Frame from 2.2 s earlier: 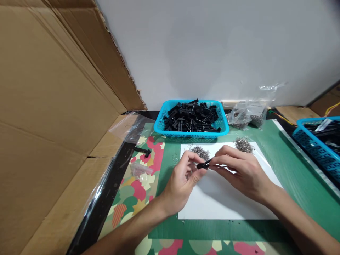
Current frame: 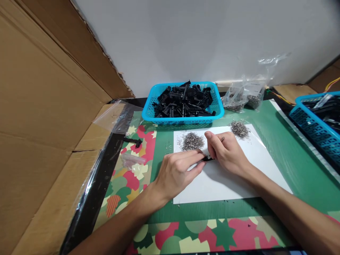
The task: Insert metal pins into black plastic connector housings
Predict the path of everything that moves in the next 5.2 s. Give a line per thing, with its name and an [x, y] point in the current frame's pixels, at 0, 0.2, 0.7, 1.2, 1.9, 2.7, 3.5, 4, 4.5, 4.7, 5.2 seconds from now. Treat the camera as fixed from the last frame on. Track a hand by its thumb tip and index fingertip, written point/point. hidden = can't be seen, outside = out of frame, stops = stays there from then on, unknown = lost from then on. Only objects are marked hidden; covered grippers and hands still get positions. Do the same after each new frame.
black plastic connector housing: [208, 159] [208, 159] [207, 159] [230, 153] [230, 153] [214, 152] [204, 151] [284, 110] outside hidden hidden
thin metal pressing rod: hidden hidden [219, 143] [235, 133] [232, 132] [237, 136] [222, 134] [313, 121] hidden hidden hidden
left hand: [202, 162]/[207, 159] [203, 162]/[207, 160] [201, 162]/[206, 160] [199, 155]/[203, 154] [203, 164]/[209, 164] [209, 169]/[207, 154] [196, 147]/[206, 156] [193, 144]/[202, 152] [172, 137]/[183, 150] [172, 141]/[184, 153] [184, 169]/[190, 173]
right hand: [204, 132]/[214, 159] [205, 130]/[213, 159] [200, 134]/[213, 161] [255, 111]/[231, 139] [224, 136]/[230, 144] [214, 151]/[235, 154] [213, 145]/[208, 138] [288, 117]/[288, 114] [338, 111]/[333, 111] [245, 96]/[236, 101] [192, 97]/[191, 96]

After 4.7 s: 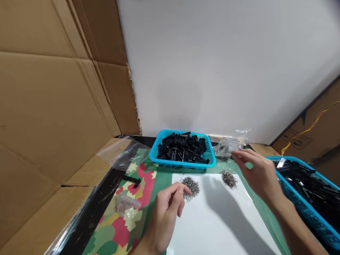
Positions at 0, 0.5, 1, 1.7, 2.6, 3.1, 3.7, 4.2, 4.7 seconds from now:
black plastic connector housing: hidden hidden [202, 145] [197, 189] [205, 193] [208, 198] [200, 189] [201, 189] [203, 194]
thin metal pressing rod: hidden hidden hidden [222, 178] hidden hidden [221, 203] [223, 206] hidden
left hand: [184, 184]/[190, 197] [188, 215]/[194, 222] [184, 187]/[187, 188] [194, 183]/[193, 185] [199, 196]/[203, 199] [206, 205]/[210, 208] [204, 199]/[203, 207] [203, 200]/[203, 207] [204, 207]/[205, 214]
right hand: [235, 155]/[229, 156] [196, 145]/[195, 143] [197, 146]/[197, 146] [223, 170]/[213, 168] [240, 181]/[242, 189] [239, 188]/[242, 193] [205, 202]/[203, 204] [205, 202]/[203, 205] [211, 207]/[204, 207]

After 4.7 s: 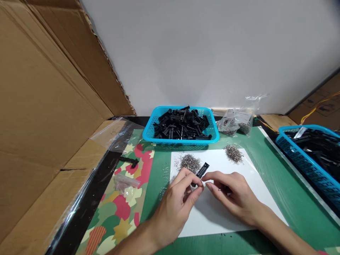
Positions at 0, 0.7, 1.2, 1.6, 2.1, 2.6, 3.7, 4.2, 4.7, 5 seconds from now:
black plastic connector housing: [200, 173] [205, 175] [207, 182] [206, 182] [207, 184] [207, 183] [209, 189] [212, 189] [208, 187] [204, 186]
left hand: [201, 187]/[203, 192] [205, 191]/[206, 196] [205, 190]/[211, 187] [206, 191]/[212, 179] [207, 193]/[214, 183] [207, 193]/[214, 180] [210, 198]/[215, 186] [210, 201]/[216, 190] [209, 195]/[215, 184] [204, 191]/[213, 185]
right hand: [209, 186]/[202, 185] [210, 190]/[209, 196] [222, 173]/[224, 180] [214, 175]/[218, 184] [213, 175]/[213, 181] [213, 175]/[214, 185] [234, 152]/[225, 180] [225, 154]/[225, 182] [216, 154]/[222, 181] [229, 143]/[214, 159]

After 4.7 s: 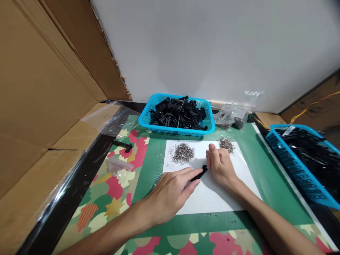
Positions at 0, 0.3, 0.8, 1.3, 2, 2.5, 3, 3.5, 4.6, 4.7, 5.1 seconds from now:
black plastic connector housing: [200, 174] [196, 172] [182, 152] [183, 150] [188, 152] [186, 153] [187, 157] [183, 152] [187, 153] [189, 155] [191, 156]
left hand: [200, 180]/[207, 171] [196, 176]/[205, 172] [183, 160]/[188, 156] [183, 155]/[183, 152] [192, 161]/[191, 167] [194, 164]/[190, 169] [190, 166]/[189, 174] [187, 161]/[186, 168] [183, 163]/[184, 147] [184, 165]/[187, 149] [185, 165]/[192, 150]
right hand: [210, 143]/[213, 169] [224, 132]/[207, 148] [196, 149]/[194, 150] [198, 150]/[196, 152] [192, 162]/[194, 163] [193, 165]/[194, 168] [191, 167]/[192, 169] [189, 161]/[188, 164] [200, 163]/[195, 165] [201, 163]/[195, 167] [200, 167]/[194, 173]

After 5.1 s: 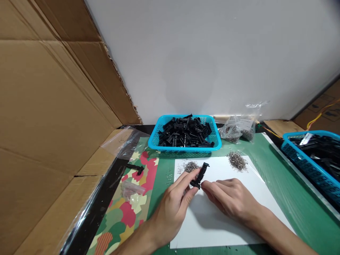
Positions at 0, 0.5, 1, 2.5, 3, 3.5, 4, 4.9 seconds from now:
black plastic connector housing: [201, 176] [200, 177] [203, 179] [213, 203] [213, 202] [214, 195] [205, 189] [201, 185]
left hand: [195, 186]/[201, 169] [194, 187]/[198, 171] [196, 184]/[203, 175] [209, 206]/[209, 207] [208, 206]/[207, 209] [209, 202]/[209, 195] [199, 194]/[200, 189] [200, 194]/[201, 191]
right hand: [211, 188]/[205, 195] [209, 190]/[202, 193] [206, 189]/[201, 187] [202, 174]/[214, 199] [205, 173]/[214, 202] [241, 155]/[234, 187] [215, 163]/[221, 171] [213, 170]/[211, 172]

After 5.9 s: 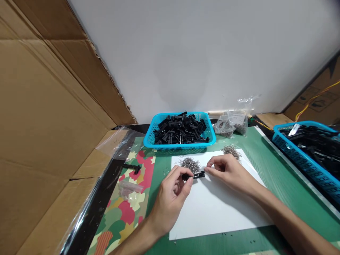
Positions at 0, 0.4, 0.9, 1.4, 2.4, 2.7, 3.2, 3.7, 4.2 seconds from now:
black plastic connector housing: [193, 176] [194, 171] [216, 169] outside hidden hidden hidden hidden hidden
black plastic connector housing: hidden hidden hidden hidden [178, 160] [182, 174] [195, 204] [195, 206] [196, 203]
thin metal pressing rod: hidden hidden hidden outside hidden hidden hidden [219, 184] [210, 182]
left hand: [191, 178]/[192, 179] [188, 175]/[188, 175] [206, 180]/[207, 167] [191, 127]/[192, 125] [178, 152]/[167, 162] [177, 164]/[170, 167] [194, 189]/[196, 194] [193, 189]/[195, 198] [193, 189]/[196, 198]
right hand: [205, 168]/[208, 175] [205, 173]/[205, 173] [226, 167]/[223, 166] outside [203, 172]/[202, 174] [206, 174]/[205, 179] [200, 188]/[199, 191] [198, 188]/[196, 190] [195, 185]/[197, 190]

